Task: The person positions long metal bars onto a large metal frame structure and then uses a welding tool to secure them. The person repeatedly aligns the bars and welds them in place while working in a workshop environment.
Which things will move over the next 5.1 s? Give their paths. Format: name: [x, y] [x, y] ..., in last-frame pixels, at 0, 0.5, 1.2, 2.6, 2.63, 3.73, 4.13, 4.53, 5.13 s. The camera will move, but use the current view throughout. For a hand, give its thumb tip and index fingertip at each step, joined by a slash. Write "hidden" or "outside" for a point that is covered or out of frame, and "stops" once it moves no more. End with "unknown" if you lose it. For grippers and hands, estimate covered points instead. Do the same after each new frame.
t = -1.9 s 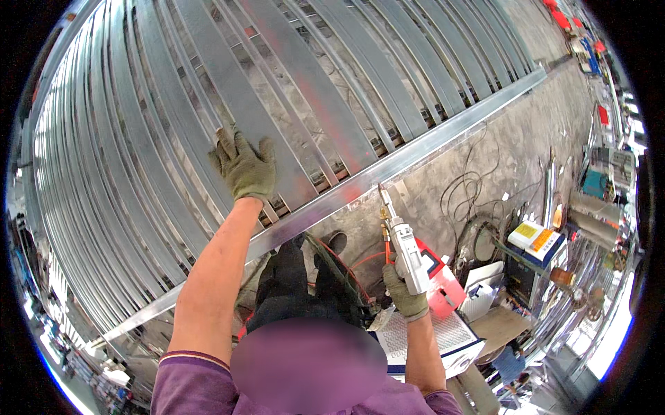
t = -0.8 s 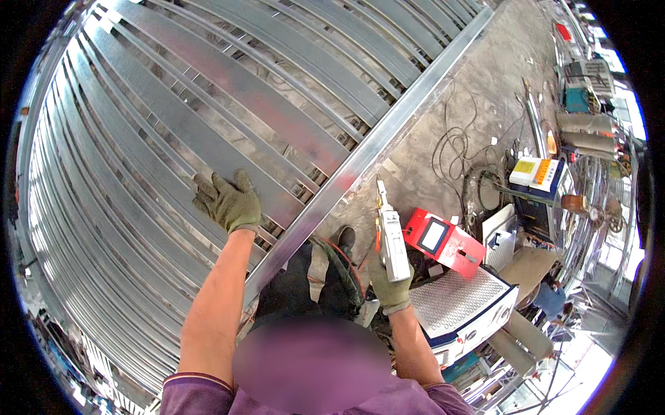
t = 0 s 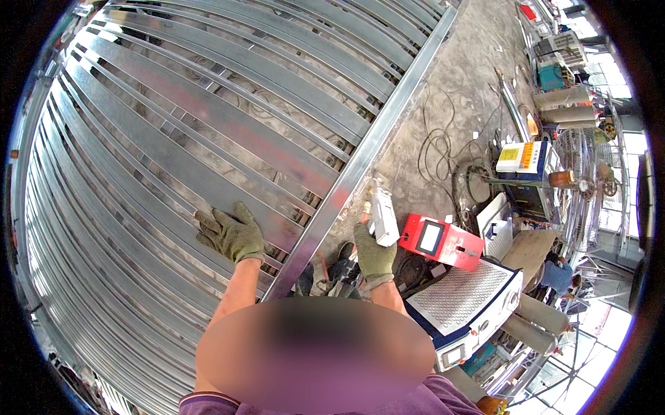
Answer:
silver handheld laser welding gun with hose: [382, 216] [391, 219] [372, 256] [390, 242] [387, 239] [386, 245] [377, 252] [377, 252] [380, 261]
right hand: [358, 225]/[366, 216] [368, 235]/[375, 224] [362, 275]/[365, 264] [371, 257]/[379, 245] [370, 256]/[378, 243] [372, 263]/[374, 250] [366, 272]/[369, 262] [365, 271]/[369, 263] [365, 278]/[369, 268]

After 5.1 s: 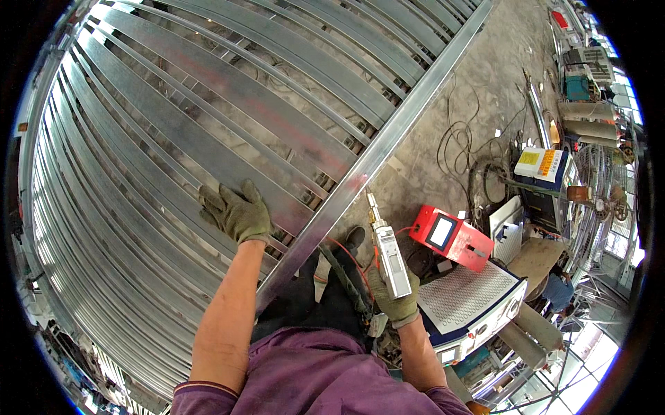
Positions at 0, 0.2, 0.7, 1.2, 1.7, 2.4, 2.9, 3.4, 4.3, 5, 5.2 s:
silver handheld laser welding gun with hose: [391, 256] [389, 257] [389, 253] [391, 254] [470, 239] [434, 179] [284, 210] [59, 226] [80, 127] hidden hidden
right hand: [373, 273]/[378, 263] [372, 275]/[377, 264] [373, 272]/[376, 264] [374, 273]/[379, 260] [433, 255]/[440, 242] [402, 220]/[387, 191] [261, 263]/[257, 215] [88, 268]/[110, 242] [91, 155]/[107, 153] unknown

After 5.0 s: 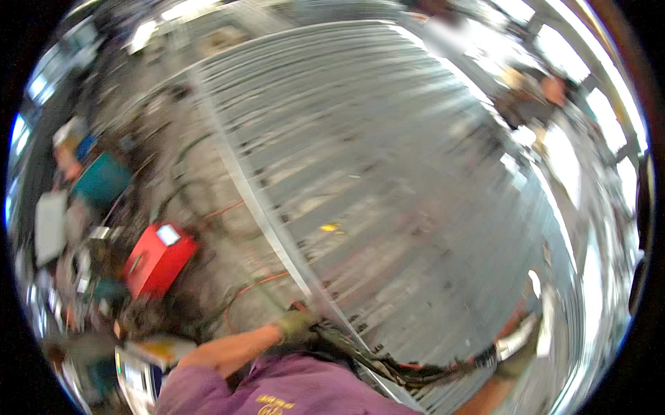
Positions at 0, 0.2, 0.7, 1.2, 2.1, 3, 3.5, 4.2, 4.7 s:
silver handheld laser welding gun with hose: [547, 316] [547, 297] [535, 270] [516, 266] [415, 316] [380, 309] [377, 310] stops
left hand: [315, 337]/[319, 329] [354, 351]/[353, 341] [364, 363]/[357, 356] [318, 273]/[314, 259] [368, 283]/[378, 257] [368, 285]/[377, 263] [368, 286]/[377, 263] [375, 285]/[378, 262] [369, 285]/[378, 263]
right hand: [533, 315]/[529, 309] [537, 306]/[525, 306] [522, 282]/[517, 284] [505, 272]/[499, 275] [413, 331]/[406, 323] [379, 321]/[372, 312] [376, 323]/[370, 315] stops

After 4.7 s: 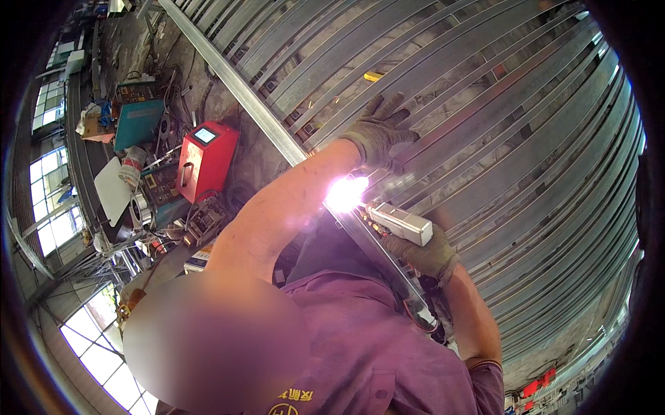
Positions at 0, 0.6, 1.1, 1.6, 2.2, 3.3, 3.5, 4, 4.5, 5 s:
silver handheld laser welding gun with hose: [398, 222] [400, 225] [402, 227] [403, 229] [404, 232] [407, 237] [408, 239] [410, 240] [411, 243] [411, 246]
right hand: [388, 244]/[391, 227] [390, 247]/[395, 233] [390, 247]/[394, 232] [393, 251]/[397, 237] [394, 254]/[398, 238] [398, 259]/[402, 242] [398, 258]/[402, 242] [400, 262]/[405, 247] stops

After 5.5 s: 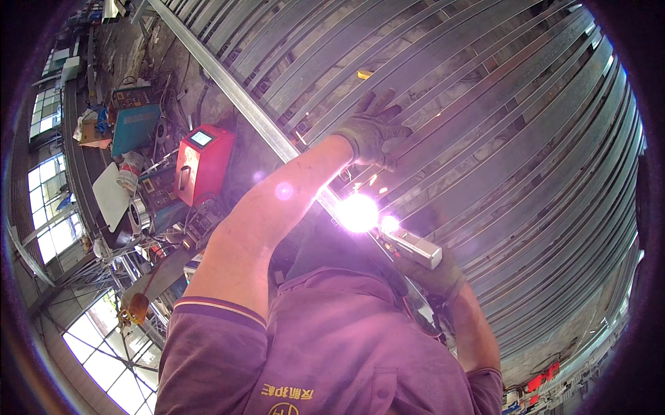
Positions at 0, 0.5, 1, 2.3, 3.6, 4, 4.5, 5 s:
silver handheld laser welding gun with hose: [409, 245] [420, 239] [421, 227] [390, 230] [407, 219] [411, 219] [411, 219] [455, 210]
left hand: [396, 166]/[412, 129] [397, 165]/[409, 130] [267, 132]/[258, 119] [274, 156]/[255, 127] [278, 148]/[250, 117] [277, 147]/[251, 118] [276, 146]/[249, 118] [284, 143]/[268, 113]
right hand: [401, 264]/[406, 249] [408, 264]/[412, 241] [410, 253]/[413, 229] [382, 255]/[387, 241] [396, 243]/[398, 215] [401, 242]/[401, 215] [400, 243]/[400, 216] [431, 237]/[431, 224]

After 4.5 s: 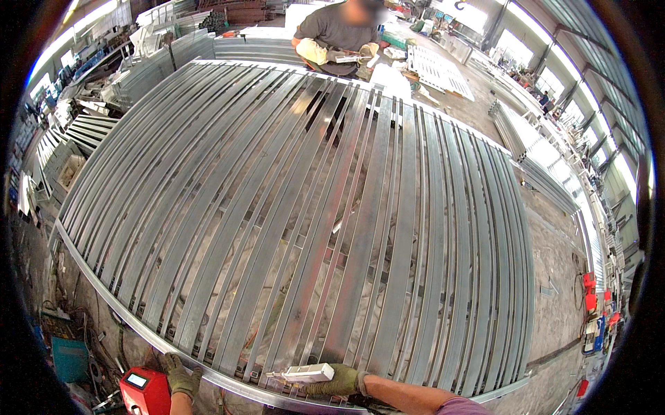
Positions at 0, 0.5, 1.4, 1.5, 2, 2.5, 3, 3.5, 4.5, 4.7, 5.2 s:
silver handheld laser welding gun with hose: [306, 373] [324, 351] [171, 390] [158, 393] outside hidden outside outside [328, 397] stops
left hand: [200, 371]/[171, 355] [204, 368]/[183, 349] outside outside outside outside outside outside outside stops
right hand: [304, 390]/[302, 377] [320, 375]/[320, 368] [186, 405]/[193, 401] [174, 408]/[180, 402] outside unknown

